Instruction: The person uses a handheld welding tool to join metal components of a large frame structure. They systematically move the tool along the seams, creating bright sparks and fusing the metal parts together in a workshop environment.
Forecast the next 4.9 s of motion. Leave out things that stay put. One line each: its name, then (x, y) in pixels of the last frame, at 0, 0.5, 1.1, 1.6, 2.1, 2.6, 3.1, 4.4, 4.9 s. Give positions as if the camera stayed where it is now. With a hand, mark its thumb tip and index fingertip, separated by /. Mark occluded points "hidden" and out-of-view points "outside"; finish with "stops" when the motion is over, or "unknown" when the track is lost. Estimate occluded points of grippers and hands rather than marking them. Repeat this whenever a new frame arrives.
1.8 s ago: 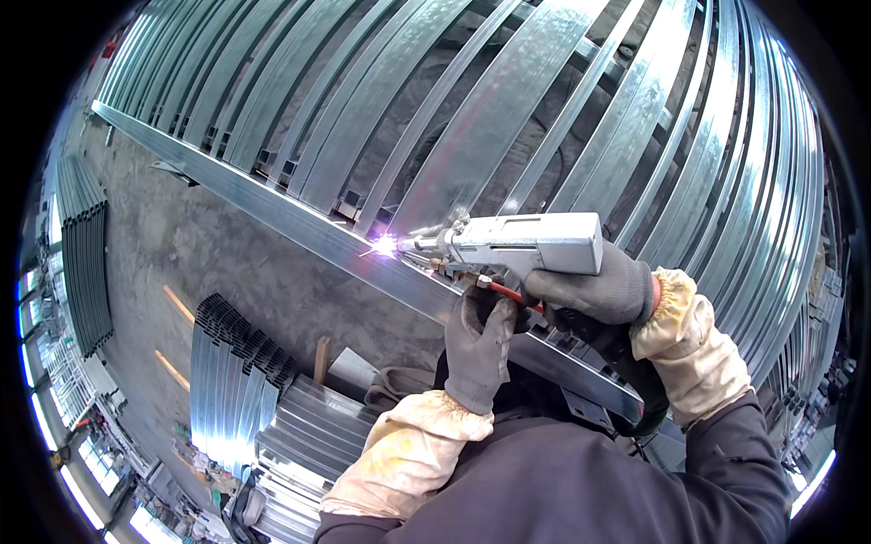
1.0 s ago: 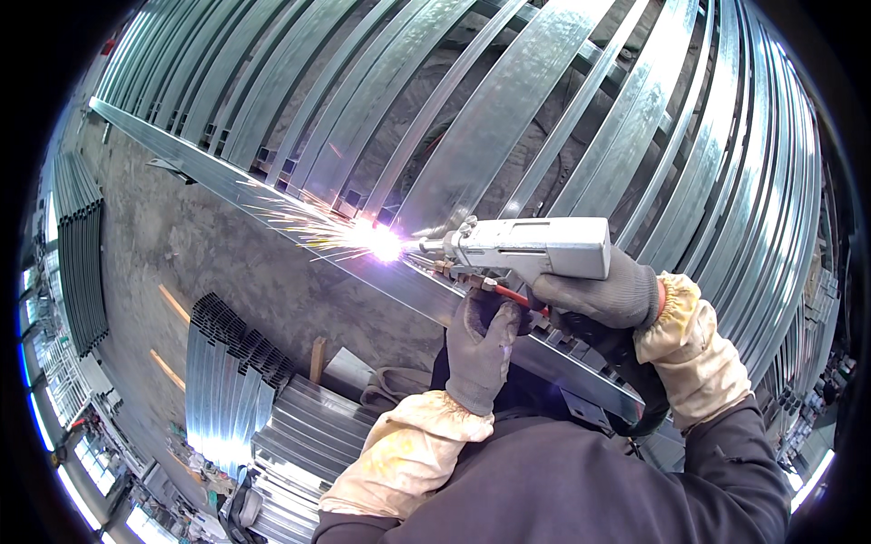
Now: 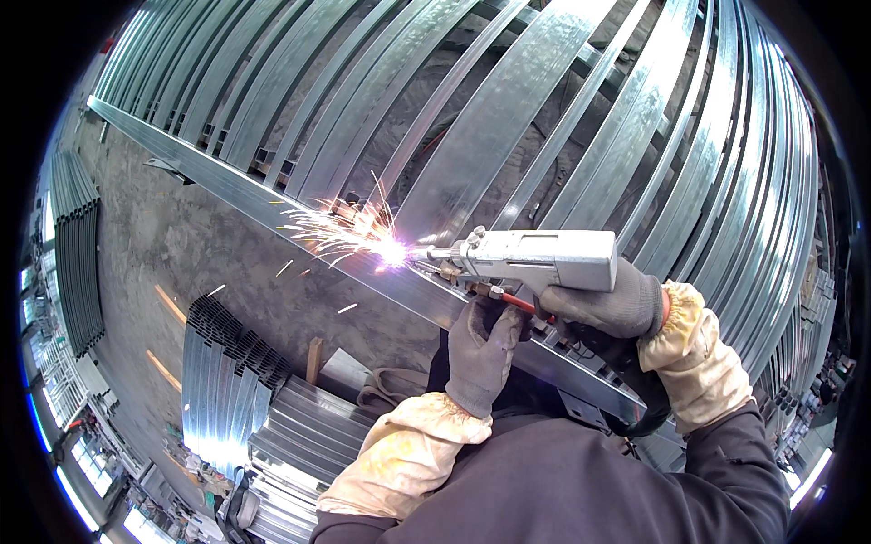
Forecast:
silver handheld laser welding gun: (538, 260) (541, 264) (547, 269) (552, 274) (555, 277) (558, 280) (562, 283) (571, 291) (571, 291)
left hand: (509, 310)/(514, 297) (512, 310)/(517, 300) (517, 314)/(522, 305) (522, 319)/(526, 306) (525, 322)/(530, 308) (527, 323)/(532, 309) (530, 328)/(535, 314) (542, 332)/(544, 323) (542, 333)/(544, 325)
right hand: (539, 299)/(525, 277) (545, 303)/(529, 283) (553, 310)/(534, 284) (558, 317)/(540, 287) (561, 319)/(548, 293) (564, 322)/(549, 291) (569, 326)/(553, 295) (579, 337)/(563, 307) (581, 332)/(559, 271)

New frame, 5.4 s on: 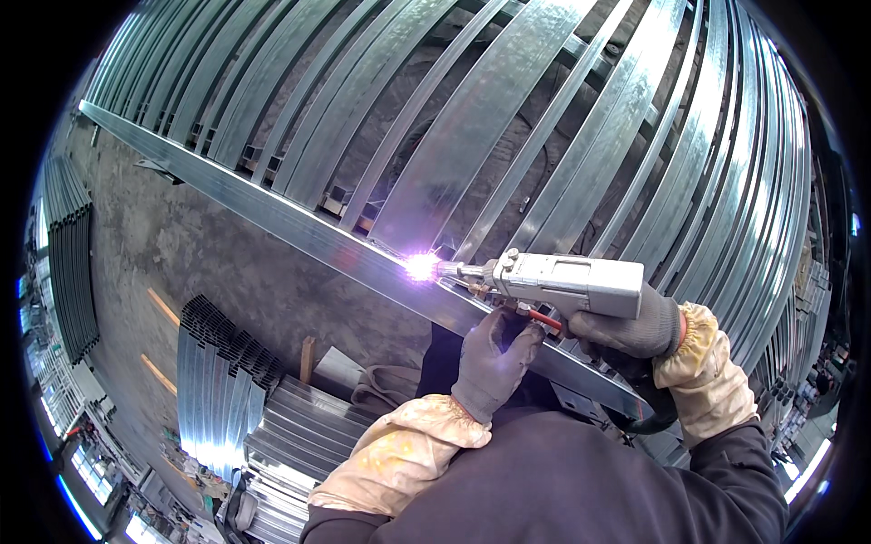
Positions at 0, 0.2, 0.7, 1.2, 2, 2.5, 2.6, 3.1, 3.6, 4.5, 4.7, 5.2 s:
silver handheld laser welding gun: (563, 283) (562, 282) (560, 280) (515, 261) (509, 270) (509, 270) (509, 270) (514, 270) (512, 269) (520, 267) (522, 266) (577, 222)
left hand: (535, 324)/(536, 317) (534, 325)/(537, 317) (523, 326)/(524, 310) (491, 308)/(489, 291) (494, 309)/(488, 298) (494, 306)/(487, 294) (493, 307)/(487, 293) (495, 308)/(489, 293) (496, 311)/(487, 290) (501, 310)/(494, 294) (502, 315)/(493, 297) (489, 318)/(481, 288)
right hand: (575, 325)/(550, 264) (573, 323)/(547, 261) (566, 329)/(547, 290) (516, 302)/(497, 270) (510, 317)/(486, 263) (511, 318)/(486, 267) (510, 317)/(486, 264) (513, 318)/(491, 261) (510, 317)/(486, 264) (520, 315)/(496, 261) (521, 313)/(497, 258) (587, 272)/(568, 239)

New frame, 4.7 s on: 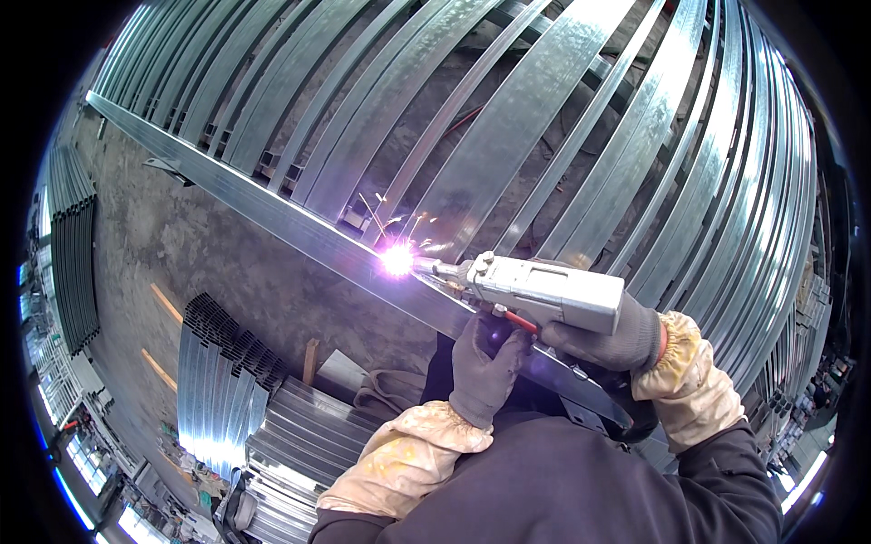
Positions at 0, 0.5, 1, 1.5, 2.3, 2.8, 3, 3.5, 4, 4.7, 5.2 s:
silver handheld laser welding gun: (544, 290) (602, 252) (679, 315) (834, 409) hidden hidden hidden hidden (600, 166) (481, 185) (477, 183)
left hand: (520, 334)/(513, 316) (509, 338)/(501, 308) (320, 306)/(319, 292) (275, 201)/(259, 175) (401, 201)/(401, 125) (399, 213)/(402, 142) (400, 213)/(404, 142) (397, 211)/(392, 147) (397, 208)/(399, 146) (393, 212)/(399, 148) (390, 212)/(400, 151)
right hand: (544, 338)/(523, 284) (609, 302)/(591, 266) (667, 359)/(666, 320) unknown

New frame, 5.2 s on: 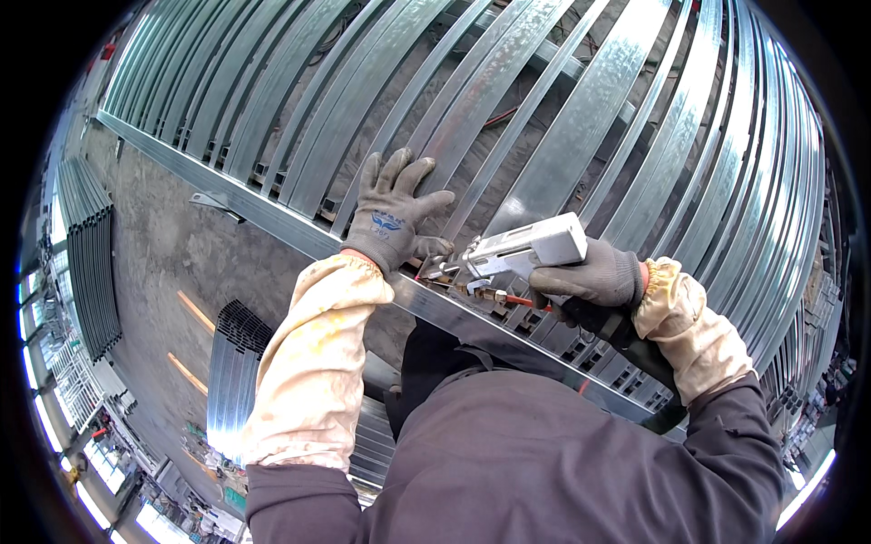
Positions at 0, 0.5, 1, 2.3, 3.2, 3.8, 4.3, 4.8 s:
silver handheld laser welding gun: (524, 249) (522, 249) (525, 251) (533, 259) (575, 229) (536, 201) (471, 199) (446, 203)
left hand: (443, 253)/(449, 199) (442, 253)/(449, 198) (441, 252)/(449, 198) (442, 249)/(448, 196) (403, 259)/(346, 214) (392, 255)/(351, 200) (367, 199)/(404, 187) (363, 202)/(404, 186)
right hand: (529, 276)/(528, 281) (528, 283)/(522, 281) (531, 284)/(523, 282) (541, 294)/(534, 289) (589, 264)/(572, 255) (553, 227)/(533, 223) (478, 229)/(472, 235) (450, 229)/(448, 230)

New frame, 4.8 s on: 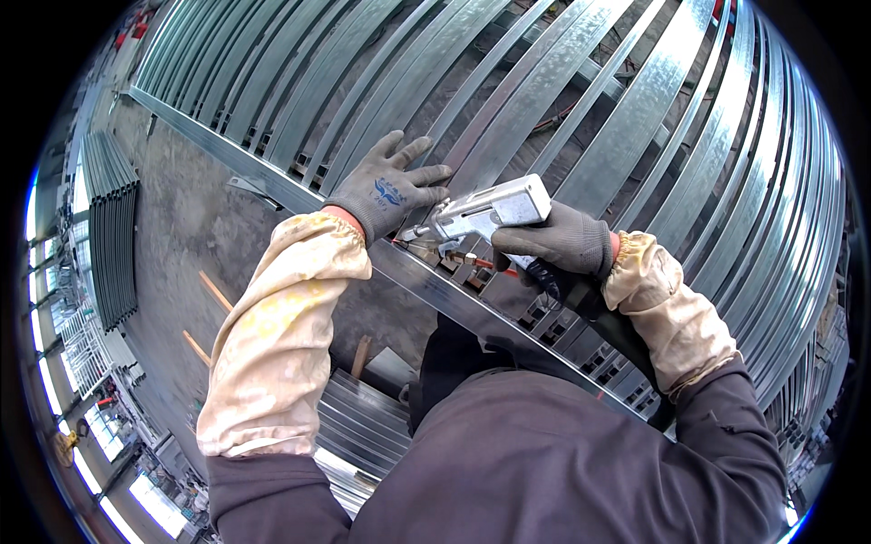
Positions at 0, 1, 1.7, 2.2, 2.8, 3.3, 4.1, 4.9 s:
silver handheld laser welding gun: (490, 212) (487, 215) (493, 219) (500, 224) (506, 228) (512, 232) (521, 238) (531, 245)
right hand: (494, 237)/(488, 238) (490, 244)/(488, 246) (495, 248)/(490, 245) (503, 253)/(501, 256) (511, 258)/(509, 263) (515, 262)/(512, 264) (526, 268)/(523, 271) (536, 275)/(529, 273)

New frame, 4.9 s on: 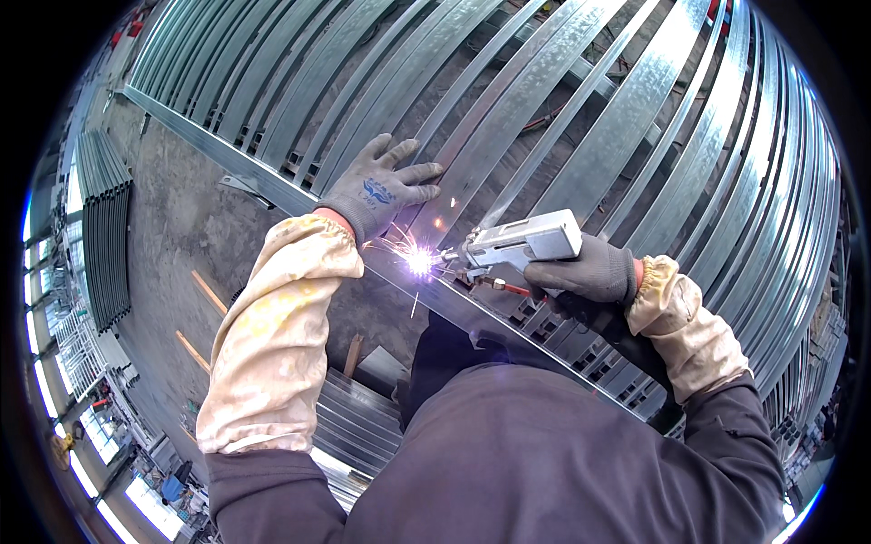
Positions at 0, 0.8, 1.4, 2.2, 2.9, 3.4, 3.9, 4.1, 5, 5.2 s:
silver handheld laser welding gun: (521, 243) (534, 240) (539, 225) (556, 185) (596, 153) stops
left hand: (398, 201)/(433, 189) (394, 199)/(432, 189) (372, 226)/(353, 198) (377, 229)/(356, 194) (381, 227)/(359, 195) (388, 223)/(366, 195) (376, 224)/(358, 196) (376, 226)/(360, 199) (374, 216)/(363, 187) (372, 219)/(359, 191)
right hand: (526, 273)/(519, 271) (542, 270)/(533, 263) (546, 255)/(535, 244) (575, 202)/(559, 207) (621, 173)/(633, 174) (410, 192)/(379, 157) (373, 185)/(332, 163) (394, 192)/(333, 169) (366, 160)/(344, 115) (396, 150)/(390, 93)

